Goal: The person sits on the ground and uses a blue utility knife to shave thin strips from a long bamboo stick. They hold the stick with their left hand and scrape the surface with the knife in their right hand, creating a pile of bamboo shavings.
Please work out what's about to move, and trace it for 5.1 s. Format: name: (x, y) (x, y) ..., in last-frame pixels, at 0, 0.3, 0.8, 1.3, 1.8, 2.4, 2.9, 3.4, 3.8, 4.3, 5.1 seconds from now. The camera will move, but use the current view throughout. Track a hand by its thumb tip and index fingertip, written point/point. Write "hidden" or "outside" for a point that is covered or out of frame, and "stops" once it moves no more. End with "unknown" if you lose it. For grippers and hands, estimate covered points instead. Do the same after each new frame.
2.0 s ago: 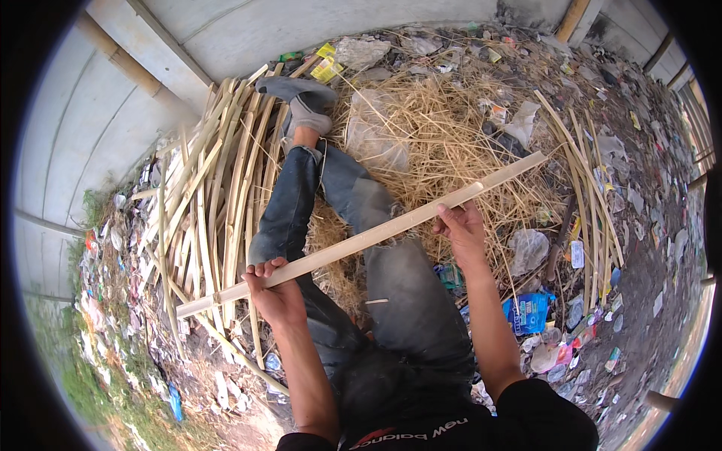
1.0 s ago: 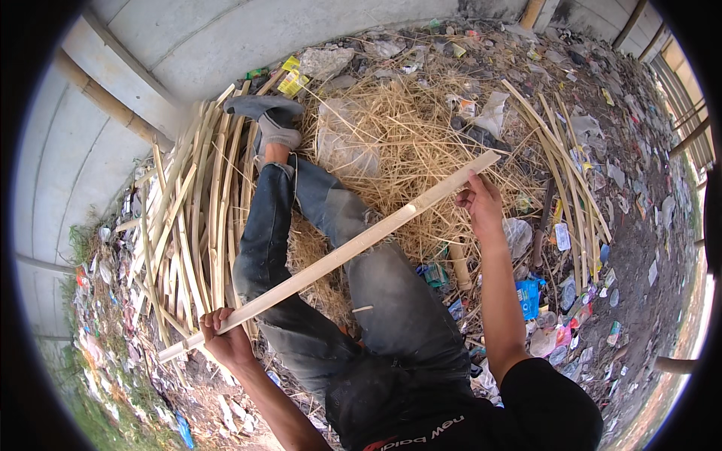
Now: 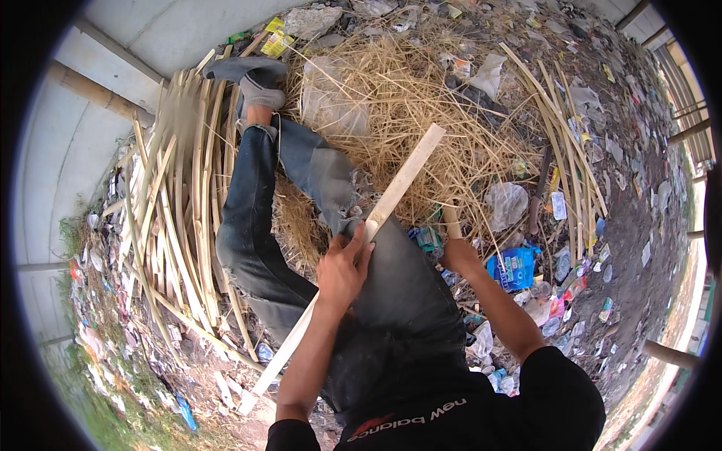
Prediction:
long flat bamboo strip: (347, 264) (347, 262) (345, 264) (348, 265) (348, 267) (346, 268) (346, 271) (341, 273) (341, 276) (338, 277) (335, 282)
blue utility knife: hidden hidden hidden hidden (451, 216) (401, 231) (400, 227) (410, 206) (401, 225) (439, 166) (406, 217)
left hand: (371, 247)/(362, 225) (370, 247)/(361, 225) (371, 248)/(362, 226) (373, 247)/(365, 224) (374, 248)/(365, 225) (373, 248)/(363, 224) (373, 247)/(364, 226) (373, 247)/(364, 224) (371, 250)/(362, 231) (363, 261)/(354, 241) (358, 269)/(351, 249)
right hand: (442, 258)/(450, 252) (429, 260)/(426, 249) (420, 241)/(413, 234) (420, 250)/(416, 241) (443, 225)/(439, 216) (393, 237)/(410, 237) (392, 232)/(407, 234) (404, 203)/(416, 209) (398, 216)/(411, 216) (427, 168)/(437, 184) (401, 212)/(421, 222)

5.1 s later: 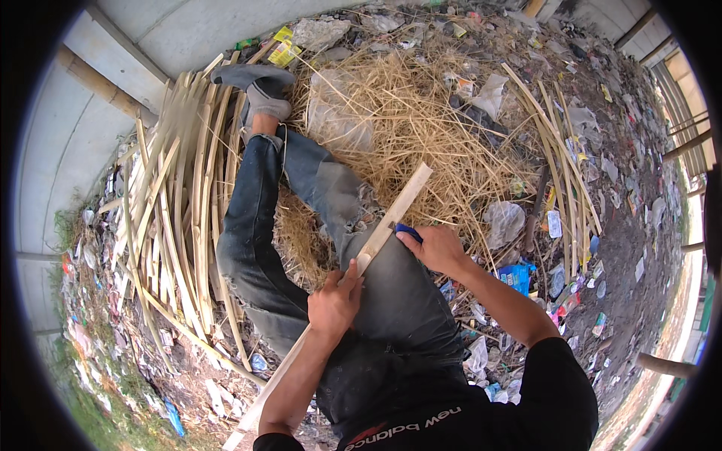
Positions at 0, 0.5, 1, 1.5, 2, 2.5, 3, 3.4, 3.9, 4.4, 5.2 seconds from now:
blue utility knife: (410, 232) (408, 239) (411, 234) (404, 253) (401, 241) (400, 253) (411, 243) (419, 218) (465, 176) (415, 232) (441, 199)
left hand: (361, 282)/(355, 262) (351, 292)/(347, 272) (362, 284)/(356, 266) (365, 279)/(359, 266) (363, 274)/(360, 272) (359, 275)/(354, 286) (354, 281)/(349, 293) (356, 281)/(353, 280) (347, 291)/(345, 278) (355, 289)/(349, 271) (349, 293)/(344, 274)
right hand: (405, 228)/(423, 239) (407, 231)/(421, 237) (402, 238)/(414, 243) (399, 251)/(417, 252) (395, 242)/(415, 249) (394, 250)/(419, 255) (403, 245)/(424, 252) (406, 227)/(429, 239) (453, 176)/(466, 201) (403, 244)/(426, 249) (425, 209)/(441, 221)

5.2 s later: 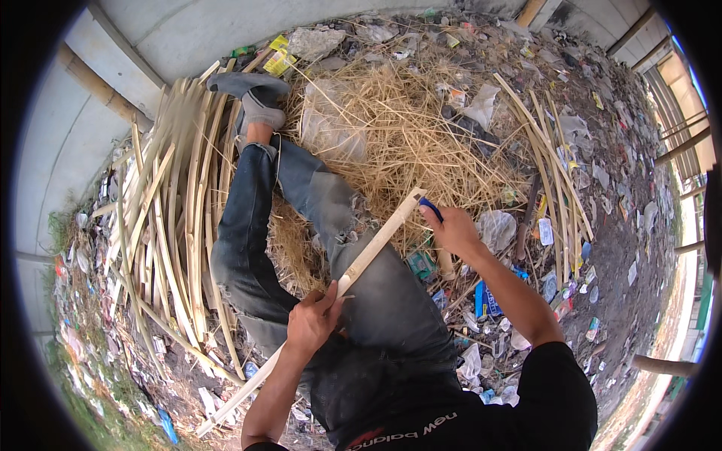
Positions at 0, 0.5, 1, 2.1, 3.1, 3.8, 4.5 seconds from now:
long flat bamboo strip: (324, 309) (320, 311) (322, 312) (337, 297) (332, 300) stops
blue utility knife: (432, 209) (427, 211) (406, 248) (389, 263) (408, 221) (427, 208) (414, 213)
left hand: (342, 302)/(336, 284) (336, 307)/(331, 287) (343, 305)/(336, 284) (353, 282)/(346, 287) (350, 280)/(341, 293) (346, 291)/(339, 298) (343, 291)/(336, 300)
right hand: (416, 219)/(432, 230) (418, 214)/(434, 228) (404, 242)/(422, 249) (383, 266)/(399, 267) (399, 223)/(409, 235) (408, 213)/(427, 228) (404, 219)/(421, 234)

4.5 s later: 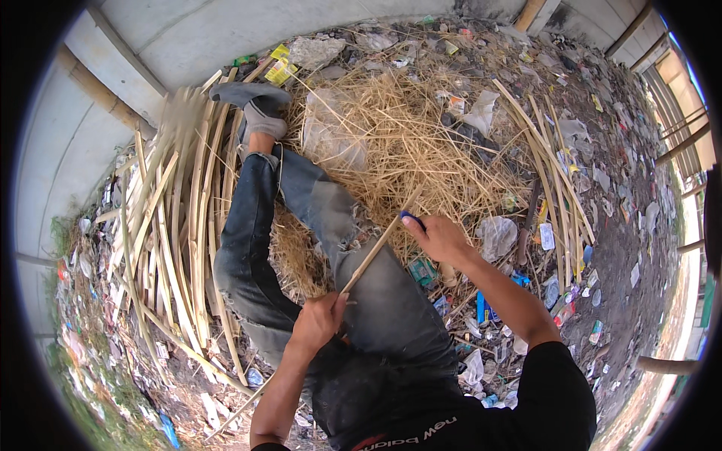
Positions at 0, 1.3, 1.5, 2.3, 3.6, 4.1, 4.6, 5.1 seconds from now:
long flat bamboo strip: (333, 308) (324, 318) (326, 318) (329, 320) (330, 322) (336, 313) stops
blue utility knife: (414, 221) (405, 251) (452, 207) (454, 217) (406, 253) (399, 261) (405, 270) (424, 228)
left hand: (345, 299)/(338, 307) (348, 307)/(338, 288) (349, 306)/(340, 287) (347, 313)/(338, 292) (357, 305)/(345, 288) (368, 289)/(357, 272) stops
right hand: (404, 227)/(421, 241) (406, 242)/(427, 255) (439, 207)/(451, 230) (446, 216)/(451, 222) (396, 252)/(404, 257) (387, 259)/(392, 261) (395, 257)/(408, 278) (416, 227)/(423, 236)

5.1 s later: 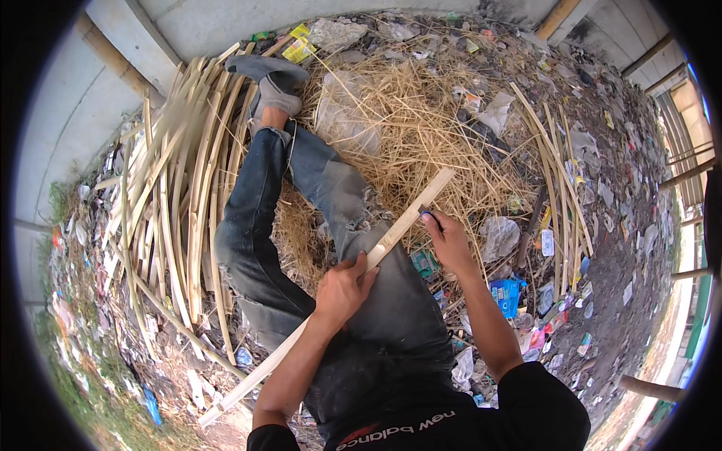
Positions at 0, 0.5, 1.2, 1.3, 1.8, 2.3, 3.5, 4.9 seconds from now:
blue utility knife: (433, 220) (409, 241) (439, 217) (438, 217) (404, 241) (387, 259) stops
left hand: (376, 272)/(364, 255) (375, 271)/(365, 254) (367, 275)/(354, 265) (365, 274)/(350, 271) (361, 273)/(346, 280) (360, 280)/(344, 288) (365, 272)/(353, 275) (347, 279)/(347, 266)
right hand: (426, 217)/(431, 227) (402, 241)/(406, 245) (432, 212)/(433, 215) (431, 212)/(433, 213) (402, 242)/(405, 239) (381, 260)/(397, 267) (387, 262)/(393, 260) (382, 261)/(394, 266)

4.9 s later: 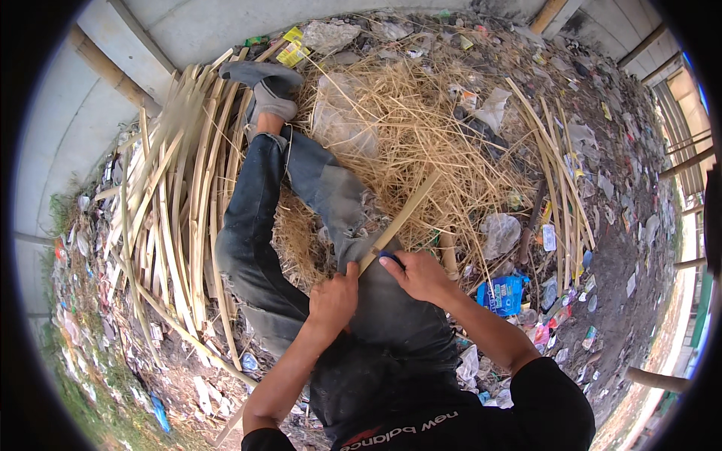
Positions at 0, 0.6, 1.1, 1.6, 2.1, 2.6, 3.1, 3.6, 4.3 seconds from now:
long flat bamboo strip: (333, 302) (301, 333) (314, 314) (332, 298) (310, 316) (310, 311) (315, 307) stops
blue utility knife: (391, 259) (471, 207) (430, 229) (391, 255) (449, 206) (446, 205) (407, 239) (405, 245) (412, 222)
left hand: (348, 282)/(348, 268) (308, 328)/(305, 319) (335, 300)/(325, 300) (356, 279)/(345, 290) (334, 302)/(325, 318) (333, 301)/(324, 308) (335, 297)/(324, 305) (334, 299)/(325, 306) (333, 298)/(325, 312)
right hand: (383, 262)/(396, 267) (461, 203)/(465, 222) (421, 230)/(428, 234) (383, 255)/(400, 255) (438, 206)/(444, 216) (435, 208)/(441, 221) (404, 232)/(411, 231) (403, 240)/(415, 240) (405, 226)/(413, 228)

